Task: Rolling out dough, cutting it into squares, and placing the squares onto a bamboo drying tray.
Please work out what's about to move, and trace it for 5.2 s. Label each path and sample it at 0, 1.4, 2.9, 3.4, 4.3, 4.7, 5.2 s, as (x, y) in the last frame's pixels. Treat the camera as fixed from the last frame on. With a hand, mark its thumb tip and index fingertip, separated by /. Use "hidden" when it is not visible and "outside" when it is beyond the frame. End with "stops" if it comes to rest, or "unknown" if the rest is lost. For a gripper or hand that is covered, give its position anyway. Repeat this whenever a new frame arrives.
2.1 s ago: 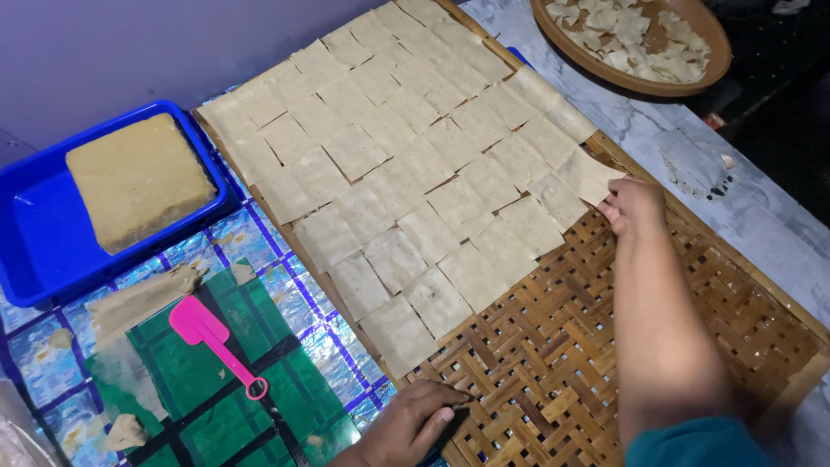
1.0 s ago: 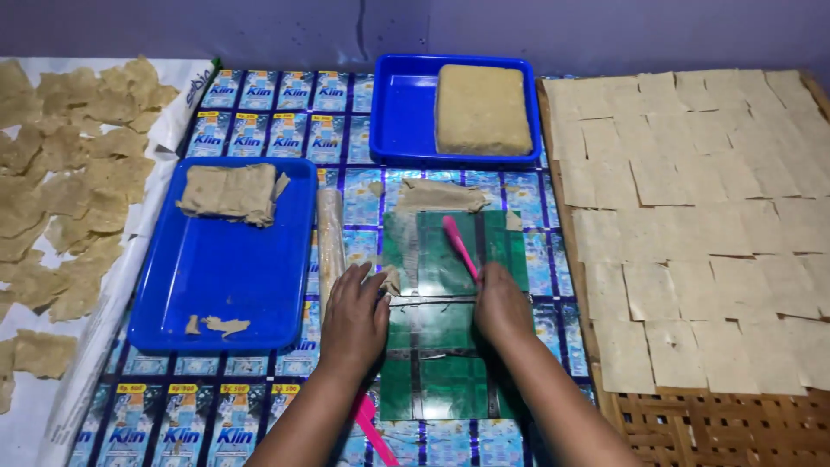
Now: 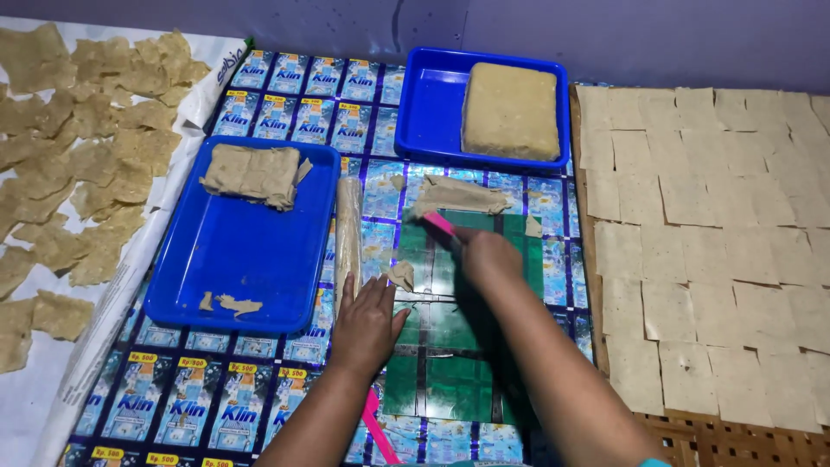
pink plastic spatula: (450, 231) (559, 242) stops
plastic-wrapped rolling pin: (348, 249) (348, 249) (341, 234) (395, 280) (453, 221) (452, 226) (455, 240)
ragged sheet of dough: (463, 196) (456, 187) (454, 213) (448, 202) (456, 191) (455, 193) (455, 203)
left hand: (409, 310)/(393, 287) (466, 207)/(468, 190) (393, 246)/(369, 205) (399, 294)/(406, 253) (430, 164)/(414, 190) (420, 170)/(409, 194) (423, 181)/(410, 206)
right hand: (458, 243)/(449, 234) (477, 190)/(473, 181) (507, 232)/(496, 204) (462, 228)/(462, 197) (491, 184)/(499, 200) (492, 186)/(498, 206) (494, 202)/(499, 217)

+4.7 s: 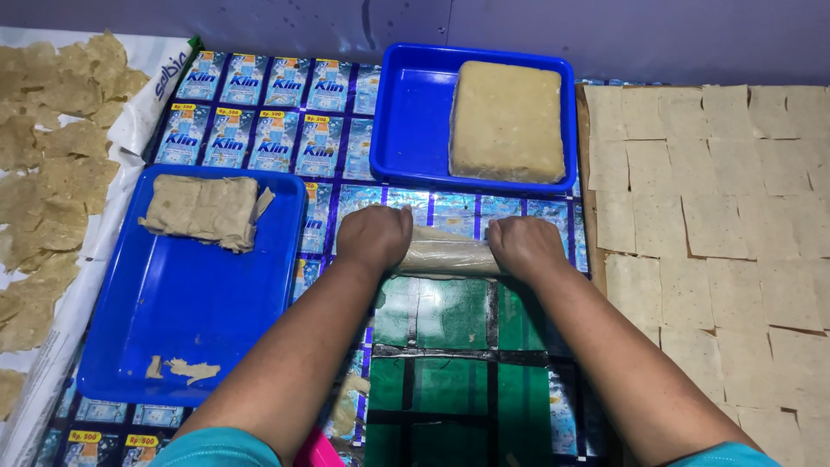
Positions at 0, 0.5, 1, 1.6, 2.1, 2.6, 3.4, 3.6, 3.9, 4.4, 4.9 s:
plastic-wrapped rolling pin: (447, 256) (450, 276) (450, 291) (449, 280) (445, 289) (440, 302) (440, 308) (443, 285) (440, 287) (429, 312) (431, 326)
ragged sheet of dough: (447, 239) (448, 256) (450, 269) (445, 282) (444, 270) (440, 274) (439, 274) (442, 281) stops
left hand: (406, 211)/(395, 233) (408, 229)/(395, 253) (409, 265)/(394, 268) (401, 244)/(392, 217) (392, 240)/(374, 192) (389, 277)/(383, 233) (393, 276)/(384, 239) (395, 235)/(381, 202) (392, 243)/(380, 205) (384, 311)/(372, 272) (384, 328)/(373, 286)
right hand: (492, 225)/(499, 244) (495, 247)/(500, 260) (504, 277)/(503, 242) (487, 249)/(501, 199) (480, 245)/(501, 199) (473, 279)/(490, 241) (477, 282)/(489, 243) (476, 243)/(487, 200) (470, 249)/(488, 206) (465, 309)/(482, 270) (464, 333)/(489, 290)

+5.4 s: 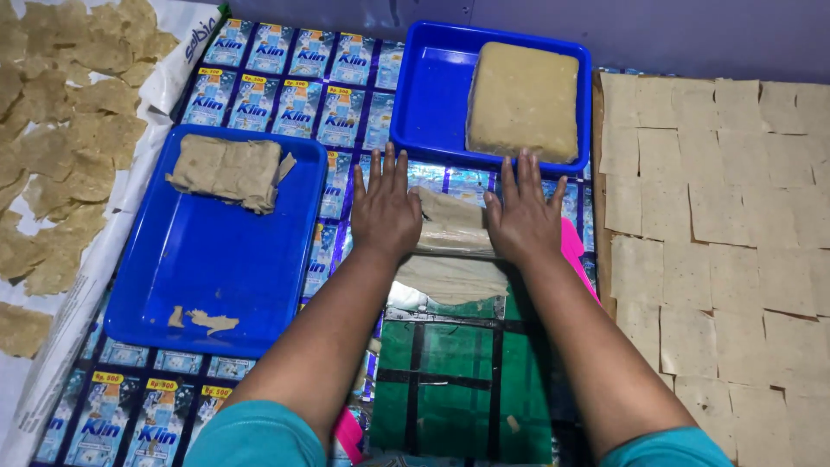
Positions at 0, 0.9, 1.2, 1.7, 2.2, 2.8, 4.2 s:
pink plastic spatula: (575, 257) (577, 262) (571, 267) (542, 343) (503, 333) (506, 278) (442, 270)
plastic-wrapped rolling pin: (454, 241) (437, 278) (369, 240) (365, 239) (362, 236) (364, 230) (361, 227)
left hand: (415, 190)/(404, 155) (408, 318)/(381, 285) (375, 295)/(344, 268) (371, 298)/(350, 268) stops
right hand: (484, 194)/(504, 159) (567, 278)/(581, 247) (569, 282)/(575, 256) (530, 343)/(545, 337) (497, 333)/(506, 333) (501, 277)/(512, 273) (433, 271)/(446, 269)

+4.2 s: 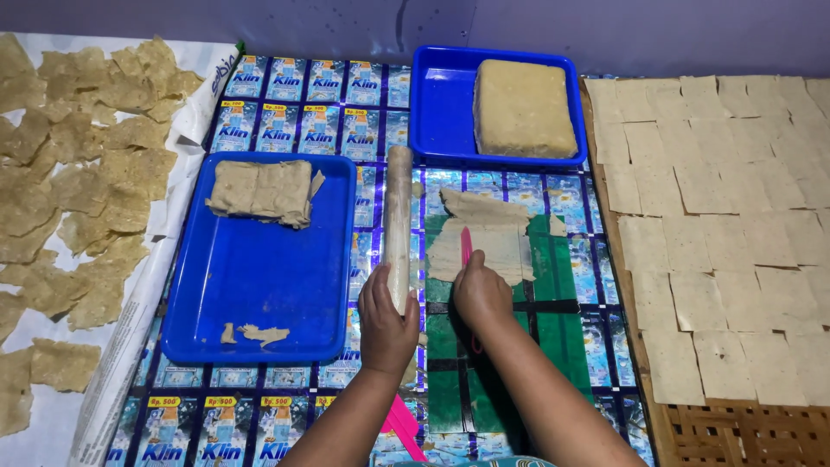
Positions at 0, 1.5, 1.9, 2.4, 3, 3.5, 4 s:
pink plastic spatula: (468, 269) (556, 228) (509, 228) (586, 257) (575, 261) (527, 261) (580, 290)
right hand: (461, 269)/(471, 267) (542, 235)/(541, 235) (499, 234)/(499, 236) (571, 265)/(569, 266) (561, 266)/(561, 270) (514, 275)/(512, 270) (579, 301)/(559, 275)

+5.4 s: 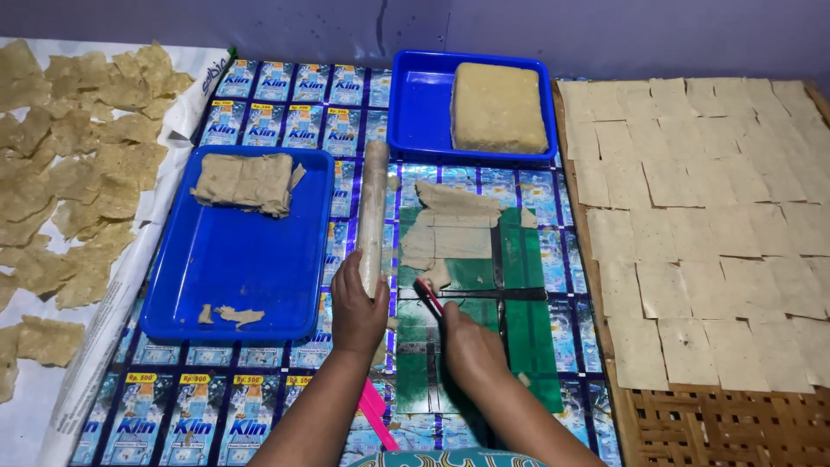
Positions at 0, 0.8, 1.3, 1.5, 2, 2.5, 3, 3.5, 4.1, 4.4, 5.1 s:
pink plastic spatula: (438, 311) (509, 286) (502, 272) (498, 272) (478, 266) (489, 272) (484, 258) (490, 280) stops
plastic-wrapped rolling pin: (371, 223) (370, 222) (352, 221) stops
thin dough square: (463, 243) (463, 243) (463, 243) (463, 243) (450, 238) (445, 240) (464, 263) (551, 344) outside outside outside
folded dough trimming: (434, 275) (411, 280) stops
left hand: (381, 278)/(361, 253) (383, 280)/(369, 255) (432, 258)/(434, 239) (451, 239)/(457, 234) (415, 212)/(452, 231) (438, 223)/(435, 225) (468, 251)/(470, 246) (536, 318)/(536, 322) (634, 347)/(627, 308) (637, 345)/(629, 306) (641, 345)/(633, 306)
right hand: (455, 338)/(450, 324) (494, 286)/(497, 302) (491, 269)/(491, 285) (485, 268)/(484, 282) (476, 283)/(482, 278) (486, 292)/(494, 286) (500, 258)/(469, 260) (583, 348)/(573, 347) outside outside outside

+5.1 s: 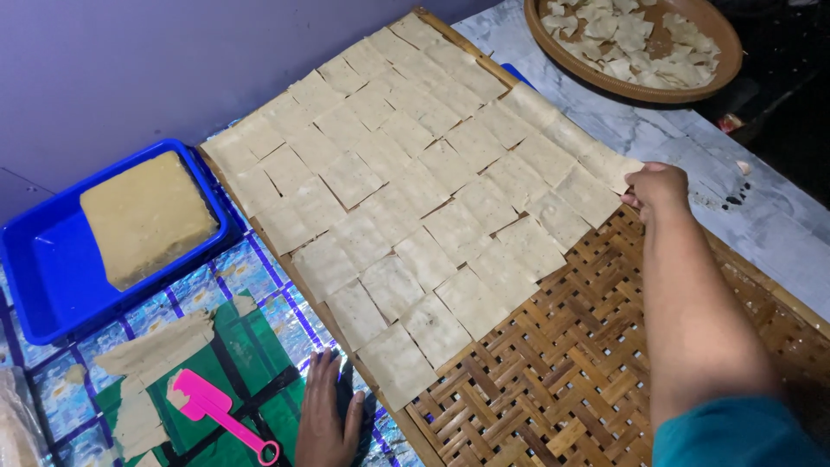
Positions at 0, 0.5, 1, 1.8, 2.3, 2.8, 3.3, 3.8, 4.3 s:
pink plastic spatula: (220, 413) (220, 413) (220, 413) (174, 452) (131, 422) (164, 382) (215, 321) (152, 306) (168, 312)
thin dough square: (612, 165) (609, 182) hidden hidden hidden hidden hidden hidden hidden
folded dough trimming: (148, 461) (148, 461) (148, 461) outside outside outside (129, 463) hidden hidden
left hand: (360, 395)/(339, 358) (342, 402)/(329, 365) outside outside outside outside outside/(63, 464) (104, 394)/(100, 385) (35, 460)/(18, 439)
right hand: (629, 180)/(642, 167) (583, 235)/(581, 217) (258, 447)/(254, 428) (173, 452)/(186, 436) (134, 439)/(159, 429) (161, 389)/(161, 409) (210, 357)/(216, 349) (162, 335)/(173, 325) (169, 351)/(177, 338)

